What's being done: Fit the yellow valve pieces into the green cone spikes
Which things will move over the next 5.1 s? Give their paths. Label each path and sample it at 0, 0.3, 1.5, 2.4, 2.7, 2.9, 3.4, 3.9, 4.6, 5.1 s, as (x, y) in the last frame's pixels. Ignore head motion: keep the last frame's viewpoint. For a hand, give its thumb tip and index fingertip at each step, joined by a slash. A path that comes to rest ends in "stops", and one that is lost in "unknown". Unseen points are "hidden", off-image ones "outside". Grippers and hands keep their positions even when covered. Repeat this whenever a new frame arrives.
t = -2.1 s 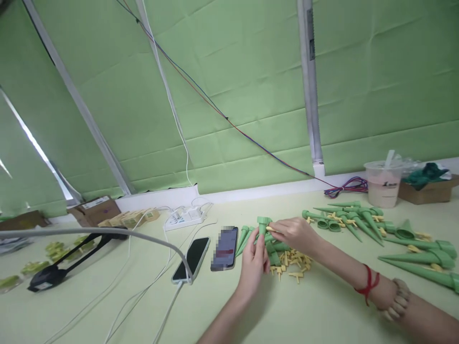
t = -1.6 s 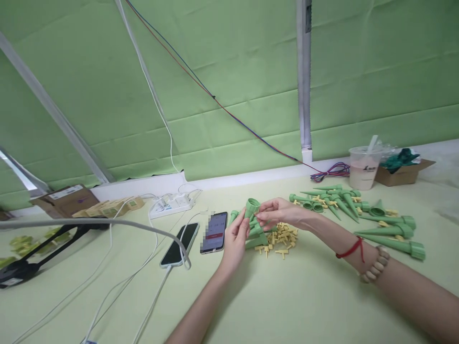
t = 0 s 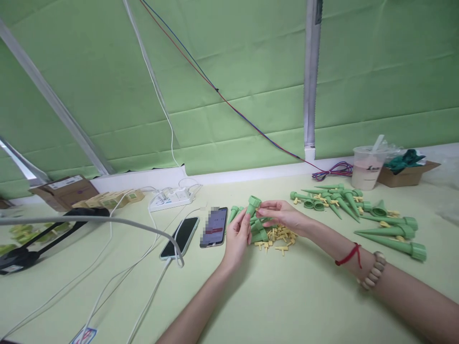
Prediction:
right hand: (257, 211)/(257, 211) (258, 214)/(259, 220) (256, 215)/(255, 219) (258, 216)/(260, 216) (259, 217)/(260, 226) (251, 219)/(253, 215) (262, 217)/(262, 218) (259, 212)/(254, 218) (254, 220)/(257, 230) (255, 217)/(254, 223)

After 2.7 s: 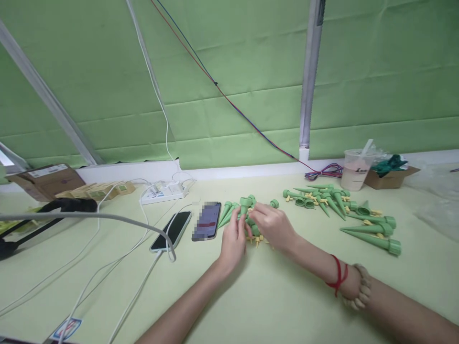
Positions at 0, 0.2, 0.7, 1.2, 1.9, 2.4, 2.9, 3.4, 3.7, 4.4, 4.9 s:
yellow valve piece: (250, 211) (249, 208) (254, 211) (250, 210) (250, 210) (251, 212) (253, 212) (259, 209) (254, 207) stops
left hand: (244, 215)/(245, 207) (243, 214)/(244, 207) (246, 214)/(245, 207) (244, 211)/(245, 203) (243, 214)/(244, 207) (243, 211)/(246, 203) (244, 211)/(249, 212) (247, 213)/(247, 209) (244, 211)/(244, 222) (247, 211)/(248, 208) (244, 209)/(245, 225)
right hand: (252, 213)/(252, 221) (244, 214)/(246, 210) (254, 213)/(254, 213) (251, 207)/(246, 213) (247, 215)/(248, 225) (247, 212)/(246, 218) (250, 209)/(247, 218) (251, 217)/(252, 203) (250, 210)/(249, 201) (249, 216)/(251, 213) (253, 205)/(250, 216)

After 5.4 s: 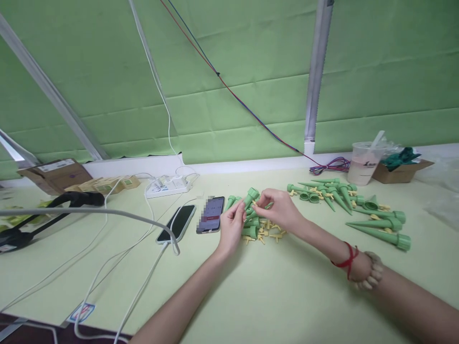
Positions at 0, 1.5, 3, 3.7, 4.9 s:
yellow valve piece: (255, 204) (260, 215) hidden hidden hidden
green cone spike: (384, 236) (384, 236) (370, 230) (279, 245) (260, 222)
yellow valve piece: (388, 230) (388, 230) hidden (269, 236) (271, 225)
left hand: (248, 201)/(251, 207) (251, 203)/(251, 218) (248, 210)/(253, 205) (278, 241)/(278, 215) (260, 220)/(272, 221)
right hand: (255, 206)/(261, 207) (256, 208)/(256, 216) (361, 227)/(353, 214) (281, 216)/(280, 214) (272, 258)/(283, 254)

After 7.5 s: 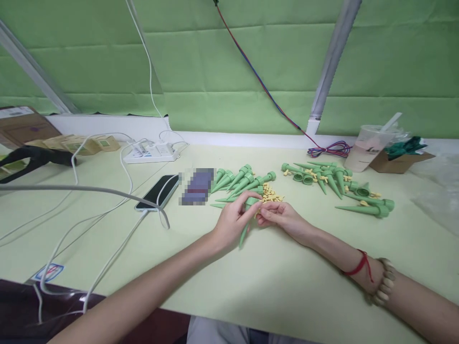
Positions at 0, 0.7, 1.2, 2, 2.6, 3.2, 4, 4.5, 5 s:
left hand: (261, 202)/(261, 202) (261, 199)/(262, 200) (261, 199)/(262, 199) (261, 199)/(261, 201) (245, 187)/(255, 191) (257, 196)/(265, 201) (259, 197)/(257, 212) (252, 191)/(264, 197) (257, 198)/(266, 205)
right hand: (261, 211)/(256, 213) (259, 210)/(257, 211) (261, 209)/(256, 203) (260, 210)/(254, 203) (262, 223)/(276, 236) (253, 217)/(258, 217) (257, 221)/(263, 224) (264, 207)/(258, 222) (258, 218)/(268, 219)

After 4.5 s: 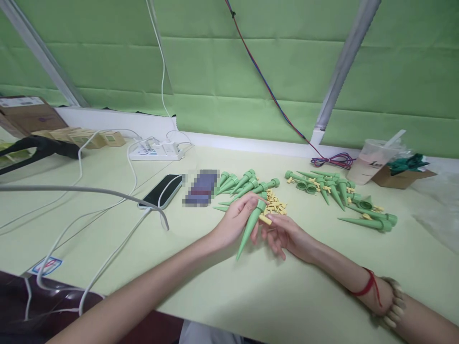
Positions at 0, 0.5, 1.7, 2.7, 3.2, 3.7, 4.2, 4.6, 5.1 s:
green cone spike: (251, 224) (252, 229) (264, 218) (265, 222) (265, 209) (260, 215) (262, 209) (262, 216) (262, 210)
yellow valve piece: (265, 220) (265, 221) (278, 212) (275, 215) (276, 212) (272, 210) (272, 208) (273, 213) (275, 210)
left hand: (259, 197)/(270, 203) (264, 203)/(271, 211) (270, 215)/(271, 197) (270, 214)/(272, 202) (268, 213)/(272, 191) (268, 211)/(268, 191) (268, 210)/(266, 188) (267, 211)/(270, 195) (268, 211)/(267, 188)
right hand: (270, 213)/(262, 228) (264, 224)/(273, 226) (276, 226)/(276, 217) (271, 218)/(277, 218) (277, 215)/(278, 219) (274, 215)/(277, 224) (267, 212)/(267, 213) (271, 214)/(274, 217) (273, 210)/(271, 217)

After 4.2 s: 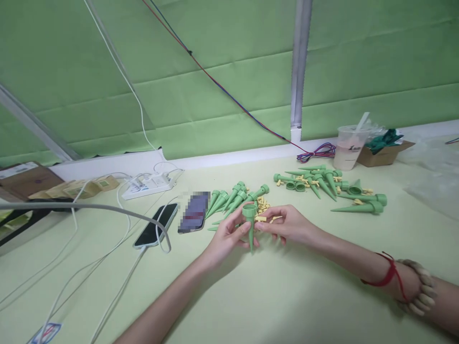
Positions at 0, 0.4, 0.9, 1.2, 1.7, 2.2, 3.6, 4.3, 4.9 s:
right hand: (254, 226)/(258, 225) (261, 225)/(265, 228) (257, 223)/(260, 229) (262, 223)/(269, 230) (255, 227)/(265, 228) (257, 225)/(262, 224) (259, 222)/(262, 219) (255, 229)/(259, 224) (258, 219)/(261, 214)

